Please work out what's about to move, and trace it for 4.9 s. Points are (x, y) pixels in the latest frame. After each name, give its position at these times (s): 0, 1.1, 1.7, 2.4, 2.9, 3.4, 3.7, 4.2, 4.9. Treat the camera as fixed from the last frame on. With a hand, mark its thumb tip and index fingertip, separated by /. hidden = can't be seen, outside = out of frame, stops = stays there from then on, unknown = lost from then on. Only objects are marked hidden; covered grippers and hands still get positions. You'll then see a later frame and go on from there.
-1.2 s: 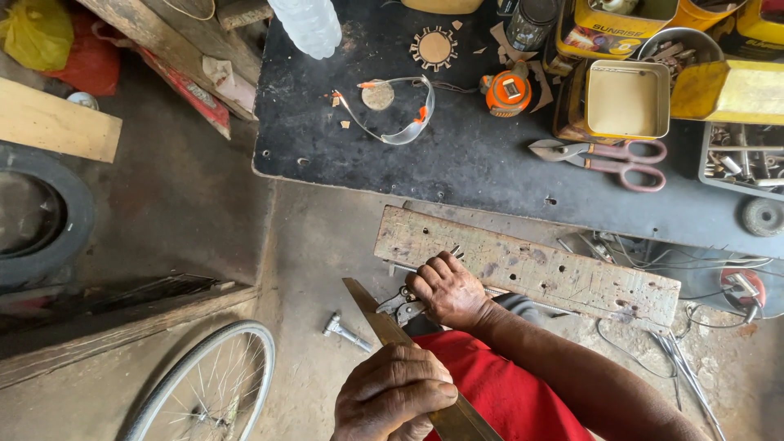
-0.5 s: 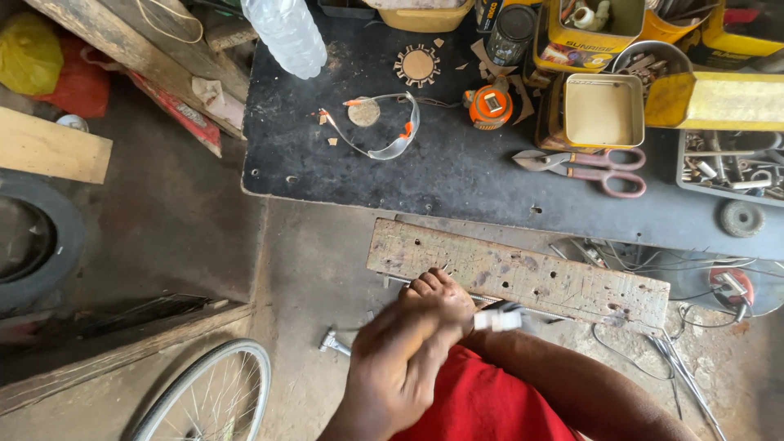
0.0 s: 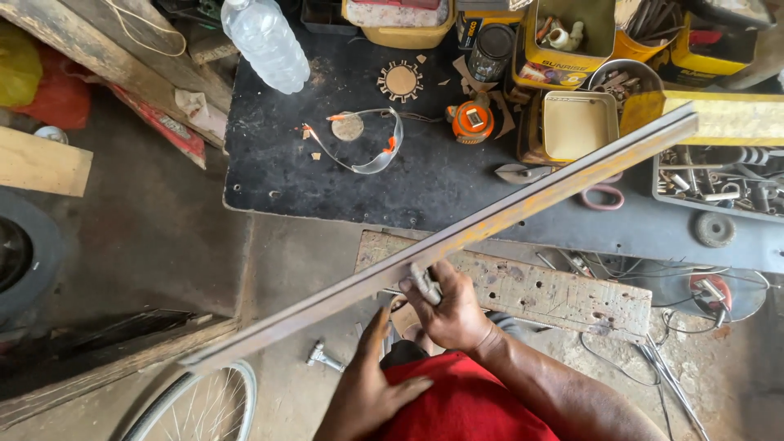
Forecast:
long rusty metal angle bars: (435, 245) (427, 234) (397, 233) (392, 234) (406, 263) (506, 345) (510, 362) (476, 358) (483, 390)
metal locking pliers: (424, 284) (450, 259) (416, 257) (408, 277) (425, 310) (551, 384) (571, 396) (544, 408) outside
left hand: (431, 379)/(387, 309) (444, 294)/(436, 249) (433, 336)/(411, 268) (433, 336)/(400, 269) (444, 325)/(432, 306) (567, 401)/(529, 374) (587, 417)/(553, 390) (551, 429)/(524, 399) outside
right hand: (405, 286)/(427, 291) (427, 266)/(439, 269) (397, 255)/(410, 262) (388, 281)/(402, 268) (628, 306)/(611, 266) outside outside outside (704, 290)/(685, 291)

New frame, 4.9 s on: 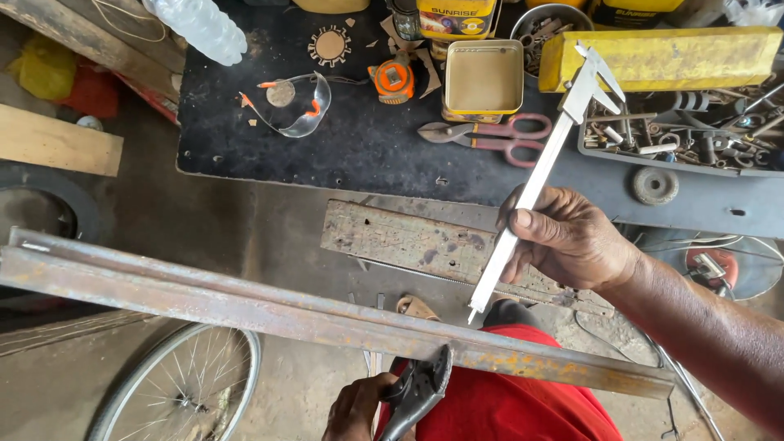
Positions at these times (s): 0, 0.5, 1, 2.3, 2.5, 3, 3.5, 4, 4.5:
long rusty metal angle bars: (361, 328) (375, 329) (386, 327) (342, 370) (343, 353) (360, 322) (388, 325) stops
metal locking pliers: (416, 392) (431, 390) (444, 391) (395, 403) (393, 396) (411, 381) (425, 396) stops
silver vernier caliper: (544, 168) (571, 147) (610, 142) (403, 169) (403, 161) stops
left hand: (406, 421)/(401, 385) (423, 410)/(415, 383) (437, 414)/(429, 382) (401, 421)/(392, 407) (402, 419)/(380, 397) (410, 421)/(393, 378) (417, 440)/(407, 391) outside/(408, 381) outside/(408, 373)
right hand: (517, 222)/(504, 225) (521, 233)/(511, 242) (539, 235)/(529, 241) (441, 190)/(455, 185) (443, 173)/(450, 158) (424, 319)/(427, 326) (442, 338)/(451, 347) stops

